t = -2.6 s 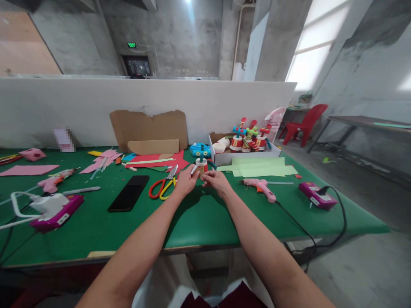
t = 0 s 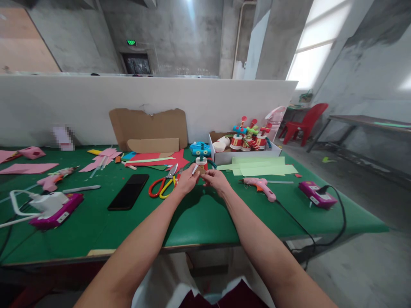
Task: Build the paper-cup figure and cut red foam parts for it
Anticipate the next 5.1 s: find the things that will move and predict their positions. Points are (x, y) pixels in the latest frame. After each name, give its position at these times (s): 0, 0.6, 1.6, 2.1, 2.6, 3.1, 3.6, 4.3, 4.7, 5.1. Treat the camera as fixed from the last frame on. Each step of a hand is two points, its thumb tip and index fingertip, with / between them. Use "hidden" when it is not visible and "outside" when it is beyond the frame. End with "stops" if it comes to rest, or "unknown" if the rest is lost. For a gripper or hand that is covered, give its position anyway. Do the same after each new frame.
small white cardboard roll: (197, 171) (205, 179) (198, 171) (205, 170) (208, 171) (202, 170) (203, 170) (201, 170) (211, 174) (205, 169)
left hand: (199, 172)/(199, 173) (200, 181)/(204, 177) (199, 173)/(201, 171) (198, 175)/(202, 161) (206, 176)/(207, 177) (202, 168)/(199, 174) (202, 169)/(201, 174) (201, 166)/(201, 172) (211, 175)/(211, 177) (206, 166)/(204, 171)
right hand: (198, 175)/(203, 178) (202, 177)/(205, 179) (203, 172)/(203, 174) (211, 169)/(211, 170) (209, 167)/(209, 166) (206, 166)/(203, 166) (204, 169)/(203, 168) (203, 168)/(202, 170) (212, 173)/(210, 176) (265, 185)/(269, 185)

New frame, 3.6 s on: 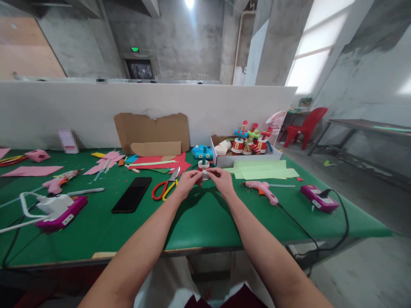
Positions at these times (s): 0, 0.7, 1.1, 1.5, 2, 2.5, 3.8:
small white cardboard roll: (205, 174) (204, 173) (214, 178) (208, 172) (210, 174) (209, 174) (211, 178)
pink hot glue gun: (261, 188) (261, 188) (261, 188) (261, 188) (263, 185) (257, 175) (229, 183)
left hand: (204, 172)/(204, 177) (203, 169)/(203, 175) (213, 178)/(213, 180) (209, 169)/(207, 175) (210, 171)/(211, 177) (212, 171)/(211, 177) (215, 175)/(212, 181)
right hand: (206, 172)/(205, 171) (205, 171)/(204, 173) (215, 176)/(213, 179) (267, 188)/(270, 189) (267, 188)/(271, 194) (255, 176)/(248, 183) (227, 191)/(225, 179)

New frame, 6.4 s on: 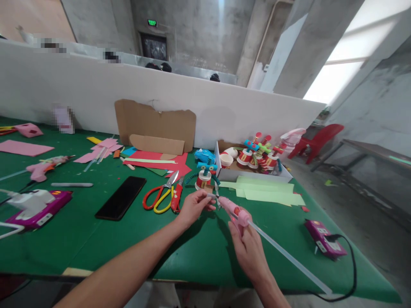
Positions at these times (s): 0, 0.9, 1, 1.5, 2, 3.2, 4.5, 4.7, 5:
small white cardboard roll: (211, 198) (211, 198) (211, 198) (212, 199) (210, 199) (207, 187) (213, 195) (211, 194) (209, 192)
pink hot glue gun: (235, 211) (234, 211) (234, 211) (237, 211) (232, 209) (269, 212) stops
left hand: (215, 197)/(211, 200) (216, 197)/(210, 201) (215, 197)/(210, 201) (216, 197)/(211, 201) (215, 196)/(211, 199) (206, 188)/(206, 190) (210, 201)/(213, 202) (210, 199)/(212, 201) (210, 194)/(209, 196)
right hand: (231, 223)/(228, 209) (229, 223)/(227, 210) (230, 223)/(228, 209) (232, 223)/(229, 210) (227, 221)/(223, 212) (240, 182)/(236, 193) (215, 187)/(217, 195) (213, 188)/(219, 195) (211, 187)/(217, 194)

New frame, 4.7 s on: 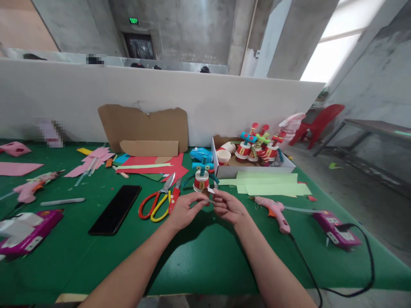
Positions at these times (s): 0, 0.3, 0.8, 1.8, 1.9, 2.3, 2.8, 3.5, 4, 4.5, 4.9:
small white cardboard roll: (209, 195) (207, 193) (205, 192) (204, 192) (204, 192) (205, 191) (203, 192) (200, 189) (203, 190) (203, 195) (204, 195)
left hand: (208, 201)/(211, 203) (208, 196)/(207, 198) (206, 195)/(206, 196) (206, 196)/(206, 197) (206, 195)/(206, 196) (207, 196)/(207, 197) (204, 190)/(202, 194) (200, 188)/(197, 191) (197, 195)/(200, 183) (196, 195)/(204, 191) (198, 196)/(205, 191)
right hand: (211, 189)/(218, 196) (209, 188)/(216, 194) (208, 189)/(208, 192) (207, 189)/(207, 193) (207, 189)/(206, 193) (208, 189)/(208, 193) (206, 191)/(205, 194) (203, 194)/(203, 192) (205, 191)/(203, 192) stops

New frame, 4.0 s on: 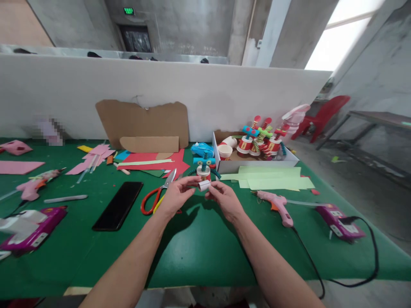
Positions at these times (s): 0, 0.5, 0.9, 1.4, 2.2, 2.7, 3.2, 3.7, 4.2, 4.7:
left hand: (199, 190)/(202, 179) (198, 190)/(206, 187) (200, 191)/(207, 186) (200, 191)/(209, 188) (204, 185)/(203, 189) (200, 184)/(200, 188) (204, 189)/(203, 193) (199, 184)/(198, 188) (205, 185)/(201, 183) (200, 183)/(199, 182)
right hand: (207, 186)/(205, 187) (207, 187)/(204, 189) (208, 186)/(205, 188) (210, 187)/(207, 190) (207, 186)/(205, 188) (209, 182)/(204, 185) (204, 189)/(206, 187) (200, 197)/(203, 175) (204, 192)/(203, 181) (207, 187)/(206, 179)

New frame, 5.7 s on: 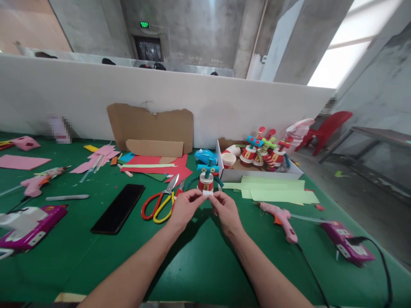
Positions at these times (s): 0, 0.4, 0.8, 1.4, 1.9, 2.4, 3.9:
small white cardboard roll: (207, 194) (207, 198) (203, 199) (206, 202) (207, 207) (209, 205) (206, 194)
left hand: (209, 195)/(205, 198) (206, 196)/(203, 201) (203, 194)/(195, 201) (203, 199)/(205, 198) (201, 201)/(207, 206) (203, 199)/(207, 202) (208, 196)/(203, 198)
right hand: (208, 195)/(211, 199) (208, 196)/(211, 203) (210, 201)/(205, 194) (212, 200)/(208, 198) (214, 205)/(208, 206) (216, 203)/(208, 203) (208, 196)/(207, 199)

